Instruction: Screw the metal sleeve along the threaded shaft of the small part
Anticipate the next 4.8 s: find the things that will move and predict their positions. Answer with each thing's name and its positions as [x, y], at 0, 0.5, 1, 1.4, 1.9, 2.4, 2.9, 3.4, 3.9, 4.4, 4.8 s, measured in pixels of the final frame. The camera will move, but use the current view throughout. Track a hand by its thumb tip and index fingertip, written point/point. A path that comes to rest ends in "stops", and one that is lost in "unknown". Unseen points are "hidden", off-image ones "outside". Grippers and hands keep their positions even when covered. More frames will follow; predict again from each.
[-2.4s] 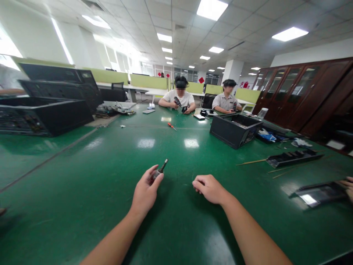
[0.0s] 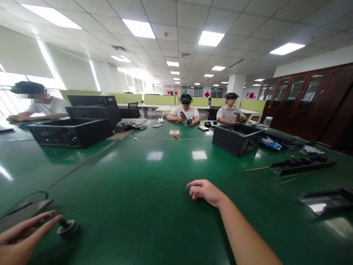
metal cylindrical part with black shaft: [66, 227] [66, 227] [67, 225] [168, 185] [182, 193] stops
right hand: [190, 189]/[187, 187] [195, 186]/[192, 183] [197, 184]/[195, 181] [195, 192]/[195, 179] [193, 204]/[189, 192] [192, 200]/[190, 196] [192, 199]/[190, 196] [193, 199]/[191, 196] [194, 199]/[193, 195] stops

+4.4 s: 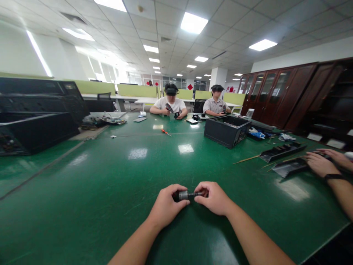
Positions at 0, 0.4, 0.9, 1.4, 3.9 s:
metal cylindrical part with black shaft: [185, 195] [185, 195] [184, 194] [185, 194] outside
small thin metal sleeve: [199, 194] [199, 193] [200, 193] [201, 192] [188, 209]
left hand: [186, 202]/[188, 193] [187, 202]/[188, 192] [187, 202]/[188, 192] [187, 201]/[187, 191] [142, 244]/[140, 210]
right hand: [197, 199]/[195, 196] [197, 199]/[196, 196] [198, 199]/[196, 196] [199, 197]/[198, 194] [192, 210]/[185, 213]

